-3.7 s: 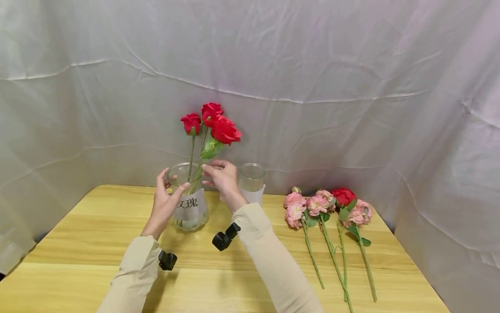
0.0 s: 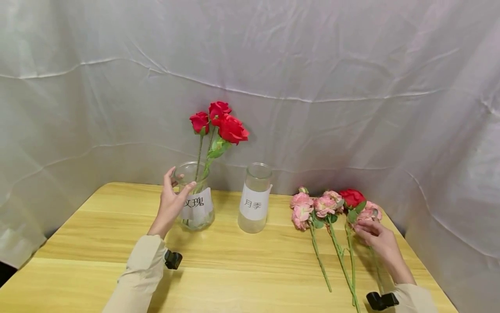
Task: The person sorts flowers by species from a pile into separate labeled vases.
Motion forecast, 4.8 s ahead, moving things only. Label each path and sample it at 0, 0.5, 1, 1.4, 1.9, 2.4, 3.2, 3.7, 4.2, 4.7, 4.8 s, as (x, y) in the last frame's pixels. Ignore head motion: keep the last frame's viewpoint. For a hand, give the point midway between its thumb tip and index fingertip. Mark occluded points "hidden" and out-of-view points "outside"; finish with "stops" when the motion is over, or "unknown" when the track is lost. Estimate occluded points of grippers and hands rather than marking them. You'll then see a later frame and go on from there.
red rose: (348, 219) (348, 219) (348, 219) (348, 219) (357, 213) (365, 200) (368, 196) (369, 196) (364, 189) (347, 175) (341, 171)
right hand: (357, 225) (355, 232) (352, 239) (351, 240) (357, 232) (359, 219) (350, 212) (343, 205) (335, 197) (322, 184) (319, 181)

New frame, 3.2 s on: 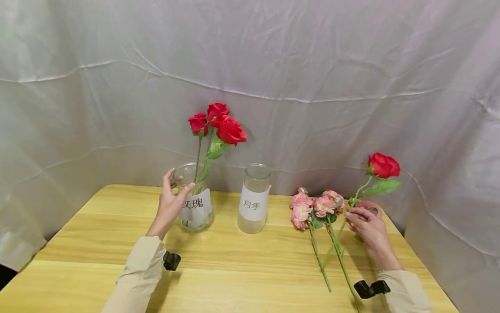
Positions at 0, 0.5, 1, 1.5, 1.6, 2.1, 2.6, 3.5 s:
red rose: (359, 193) (357, 192) (350, 185) (338, 171) (334, 168) (317, 151) (296, 140) (262, 127)
right hand: (349, 211) (342, 204) (334, 197) (321, 184) (318, 181) (300, 166) (283, 154) (247, 140)

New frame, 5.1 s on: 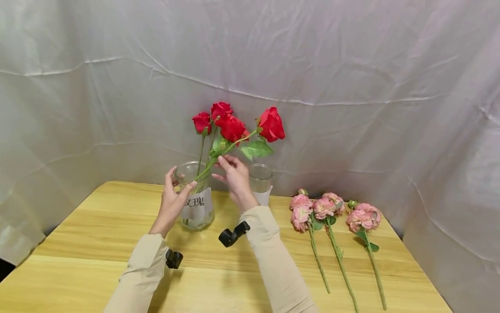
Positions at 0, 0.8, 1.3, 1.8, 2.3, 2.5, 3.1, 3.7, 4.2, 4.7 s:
wide glass vase labeled 玫瑰: (195, 197) (194, 198) (194, 198) (195, 198) (185, 199) (180, 199) stops
left hand: (186, 174) (186, 174) (186, 174) (186, 174) (175, 177) (169, 177) (169, 177) (226, 196) (250, 200) (256, 201)
right hand: (221, 157) (214, 189) (226, 201) (252, 208) (283, 216) (300, 216) (326, 220) (325, 229) (324, 227) (320, 227)

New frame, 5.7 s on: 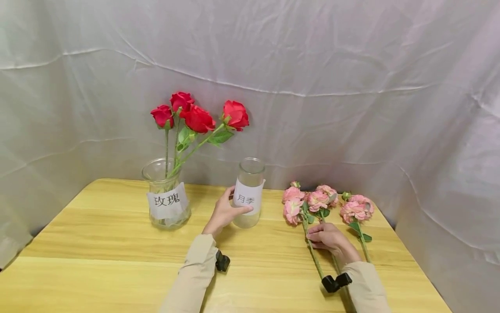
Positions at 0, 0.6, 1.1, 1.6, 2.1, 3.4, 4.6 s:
pink flower stem: (303, 220) (302, 214) (305, 200) (311, 192) (316, 182) (313, 136) (280, 137)
right hand: (309, 235) (303, 230) (306, 217) (305, 208) (304, 196) (295, 143) (269, 155)

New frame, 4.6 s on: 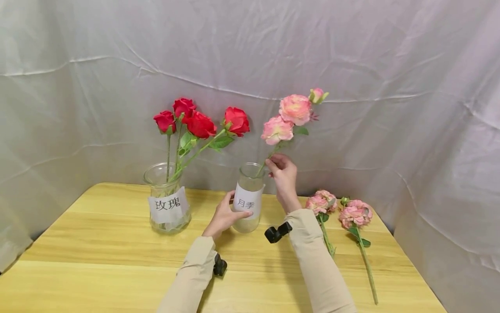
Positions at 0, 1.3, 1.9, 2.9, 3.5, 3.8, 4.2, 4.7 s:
pink flower stem: (280, 142) (258, 164) stops
right hand: (269, 159) (277, 176) (300, 184) (322, 204) (333, 226) (336, 232) (332, 238) (330, 244)

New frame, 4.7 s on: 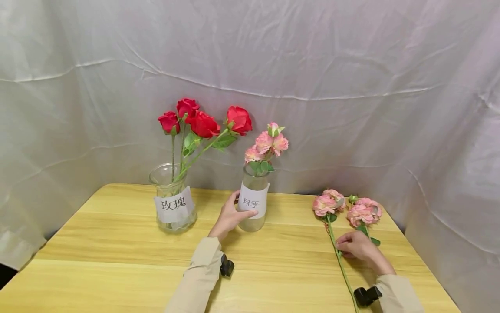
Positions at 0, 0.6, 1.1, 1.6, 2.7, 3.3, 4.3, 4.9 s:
pink flower stem: (332, 233) (333, 231) (332, 229) (326, 233) (328, 216) (340, 202) (348, 151) (330, 130)
right hand: (338, 244) (340, 242) (337, 239) (328, 243) (319, 227) (330, 209) (332, 162) (317, 141)

